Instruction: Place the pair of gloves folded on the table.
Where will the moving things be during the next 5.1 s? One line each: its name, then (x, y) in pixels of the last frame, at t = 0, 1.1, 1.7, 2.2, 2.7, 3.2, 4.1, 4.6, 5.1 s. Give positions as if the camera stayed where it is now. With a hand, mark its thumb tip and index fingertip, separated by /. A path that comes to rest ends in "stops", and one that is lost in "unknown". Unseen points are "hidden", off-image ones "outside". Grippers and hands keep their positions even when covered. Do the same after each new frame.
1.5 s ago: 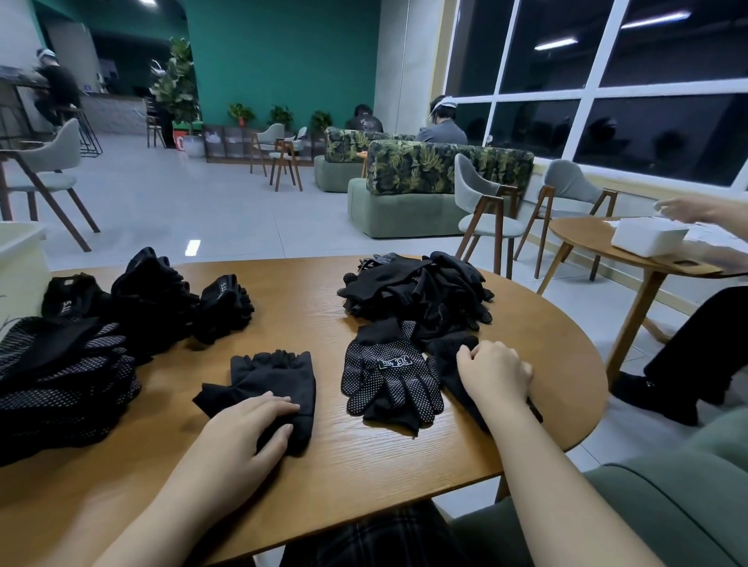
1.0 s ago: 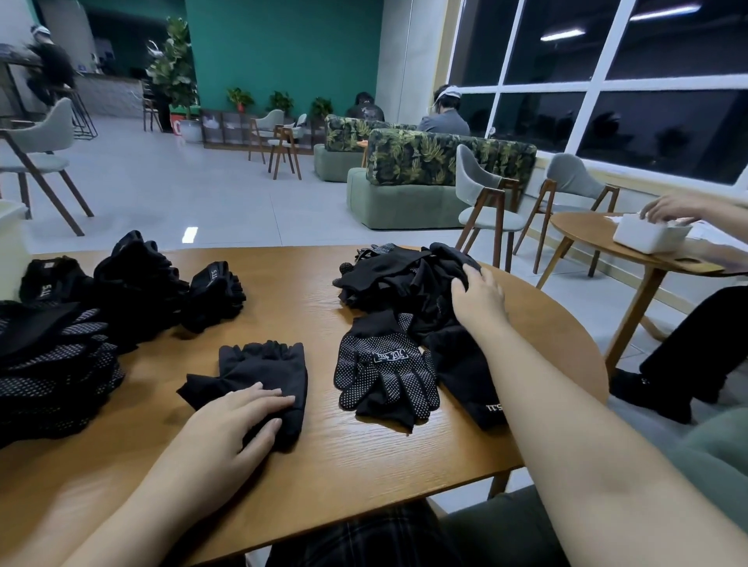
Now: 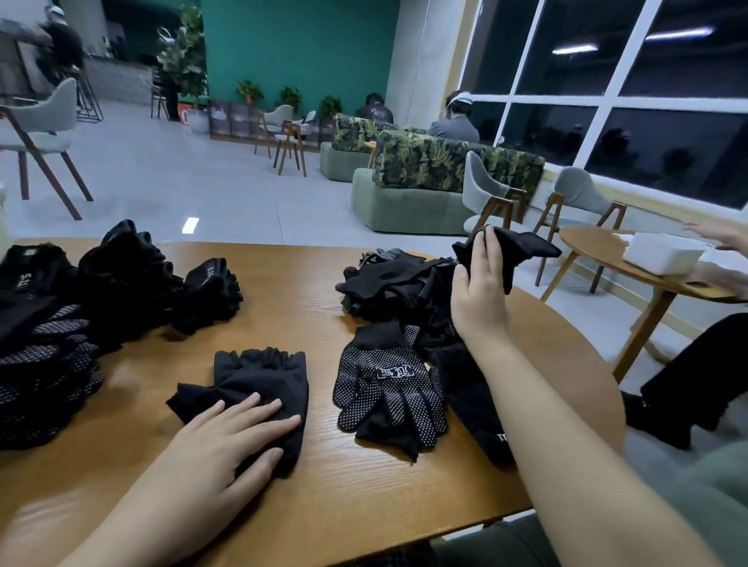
black fingerless 5.11 glove: (505, 250) (312, 309) (267, 297) (258, 353) (316, 299) (480, 375) (489, 388) stops
black white-dotted glove: hidden (407, 330) (394, 343) (391, 350) stops
left hand: (262, 461)/(308, 426) (300, 302)/(310, 294) (235, 268)/(253, 269) (230, 322)/(255, 321) (291, 299)/(305, 279) (315, 399)/(340, 383) (316, 405)/(335, 401) (314, 407)/(334, 403) (312, 408)/(329, 408)
right hand: (463, 263)/(482, 231) (325, 340)/(320, 292) (337, 349)/(337, 330) (280, 362)/(283, 308) (294, 366)/(316, 305) (496, 377)/(467, 353) (460, 313)/(456, 315) (467, 325)/(469, 332) (431, 306)/(428, 292)

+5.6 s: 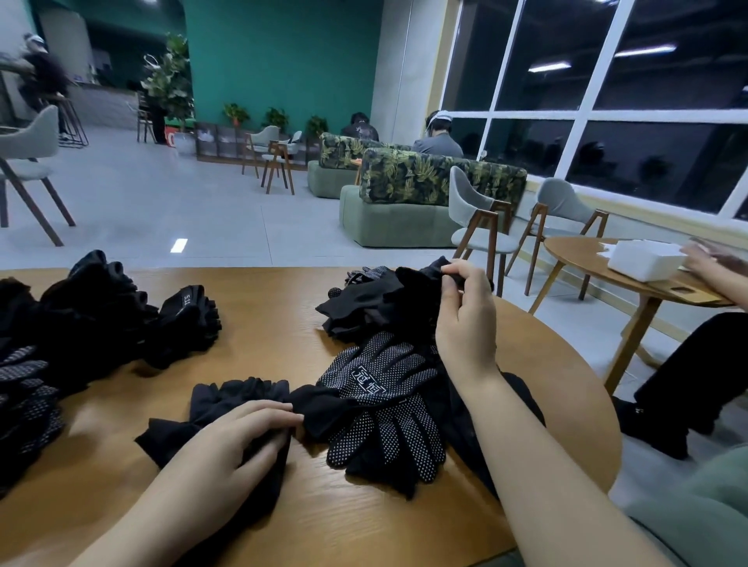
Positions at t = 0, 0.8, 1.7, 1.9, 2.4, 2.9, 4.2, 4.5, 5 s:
black fingerless glove: (222, 412) (222, 412) (222, 412) (222, 412) (222, 412) (222, 412) (204, 503) (193, 506) (196, 485)
black fingerless 5.11 glove: (423, 292) (312, 351) (216, 382) (218, 409) (207, 406) (209, 432) (215, 441) (205, 443) (206, 441)
left hand: (285, 438)/(316, 430) (326, 399)/(313, 373) (189, 365)/(190, 356) (185, 374)/(188, 359) (170, 375)/(153, 343) (163, 421)/(161, 372) (164, 519)/(198, 467) (155, 494)/(187, 467) (144, 523)/(179, 410)
right hand: (447, 278)/(444, 269) (323, 310)/(339, 316) (253, 392)/(252, 358) (243, 407)/(240, 373) (254, 412)/(229, 410) (235, 480)/(192, 451) (253, 497)/(223, 454) (244, 516)/(206, 460) (249, 464)/(223, 441)

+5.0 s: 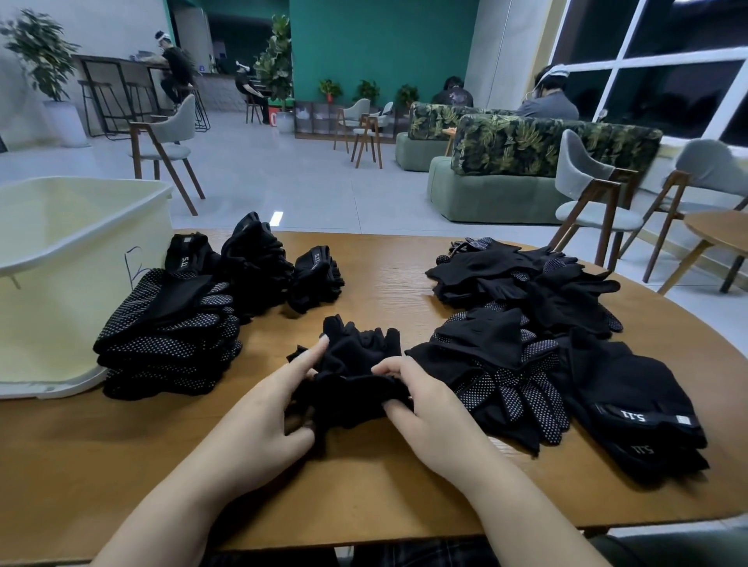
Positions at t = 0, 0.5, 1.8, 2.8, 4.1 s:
black fingerless glove: (351, 403) (350, 381) (335, 368) (325, 248) (299, 262)
black fingerless 5.11 glove: (353, 372) (352, 364) (335, 343) (332, 228) (300, 247)
left hand: (309, 426)/(336, 342) (324, 386)/(336, 357) (326, 328)/(318, 291) (285, 211)/(301, 194) (276, 271)/(293, 264)
right hand: (385, 398)/(367, 374) (368, 393)/(362, 358) (341, 323)/(342, 291) (349, 223)/(349, 186) (317, 250)/(321, 234)

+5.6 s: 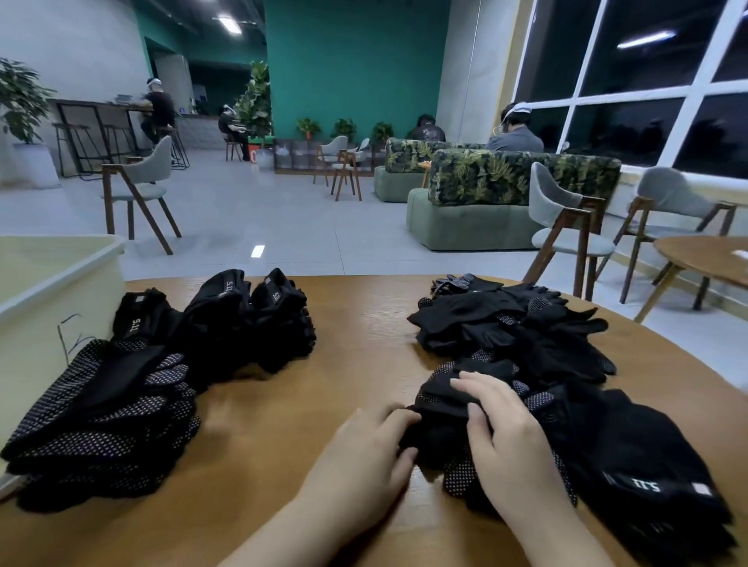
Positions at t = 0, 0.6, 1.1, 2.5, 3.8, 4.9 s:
black white-dotted glove: hidden hidden hidden (425, 422) (433, 426) (455, 422)
black white-dotted glove: (453, 400) (456, 406) (440, 420) (327, 431) (296, 464) (298, 521)
left hand: (418, 436)/(426, 399) (395, 441)/(430, 420) (440, 496)/(429, 453) (315, 441)/(318, 410) (278, 517)/(293, 514) outside/(327, 541)
right hand: (473, 407)/(447, 384) (503, 410)/(490, 387) (491, 437)/(456, 397) (424, 437)/(404, 419) (349, 459)/(323, 417) (385, 488)/(382, 460)

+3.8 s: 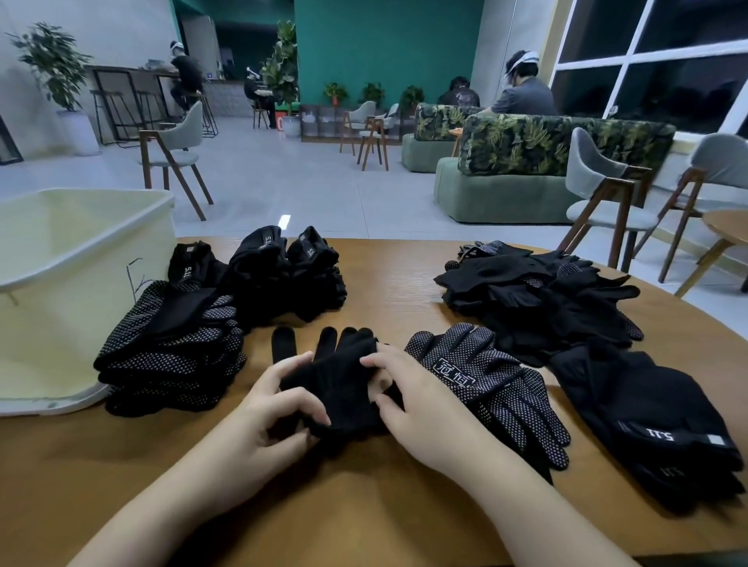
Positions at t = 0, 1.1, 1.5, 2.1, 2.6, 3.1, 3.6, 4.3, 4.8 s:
black white-dotted glove: (456, 368) (478, 366) (473, 353) (418, 300) (341, 317) (342, 313) (339, 397) stops
black white-dotted glove: (337, 380) (341, 418) stops
left hand: (316, 432)/(331, 428) (304, 477)/(359, 452) (335, 485)/(363, 452) (331, 409)/(347, 407) (325, 294)/(340, 277) (321, 329)/(325, 322) (309, 444)/(313, 436) (313, 489)/(342, 474) (329, 459)/(340, 440)
right hand: (378, 393)/(355, 355) (409, 421)/(407, 397) (436, 389)/(440, 382) (427, 282)/(426, 272) (342, 296)/(333, 283) (356, 329)/(336, 310) (367, 443)/(352, 422) (348, 463)/(337, 458) (366, 333)/(372, 311)

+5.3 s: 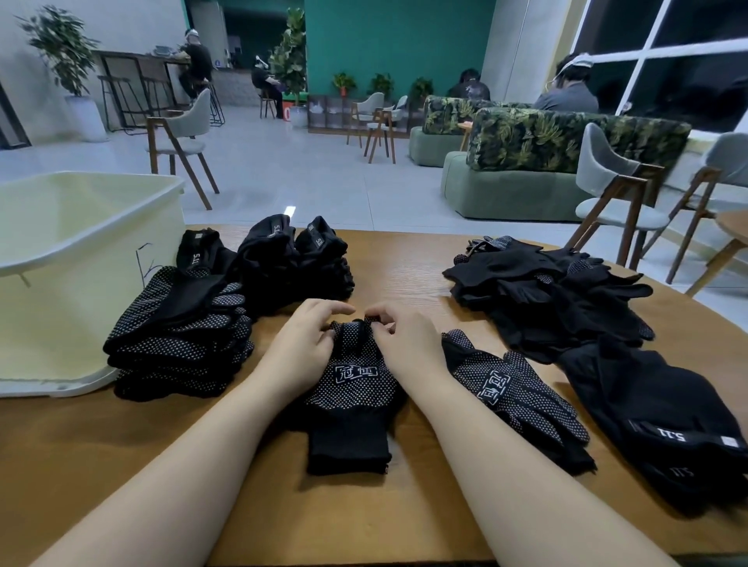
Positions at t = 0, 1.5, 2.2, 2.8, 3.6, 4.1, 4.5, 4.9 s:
black white-dotted glove: (353, 386) (353, 387) (355, 390) (356, 386) (352, 350) (357, 346) (333, 353) (320, 354)
black white-dotted glove: (348, 468) (348, 468) (348, 468) (352, 447) (354, 341) (358, 335) (334, 344) (321, 345)
left hand: (332, 329)/(354, 308) (331, 340)/(344, 310) (301, 413)/(332, 406) (323, 445)/(347, 427) (326, 353)/(321, 316) (351, 376)/(355, 345) (286, 350)/(310, 328) (322, 370)/(318, 339)
right hand: (374, 319)/(362, 308) (382, 370)/(372, 366) (391, 420)/(363, 402) (383, 452)/(348, 411) (368, 331)/(377, 335) (374, 327)/(376, 291) (362, 334)/(366, 329) (338, 341)/(347, 324)

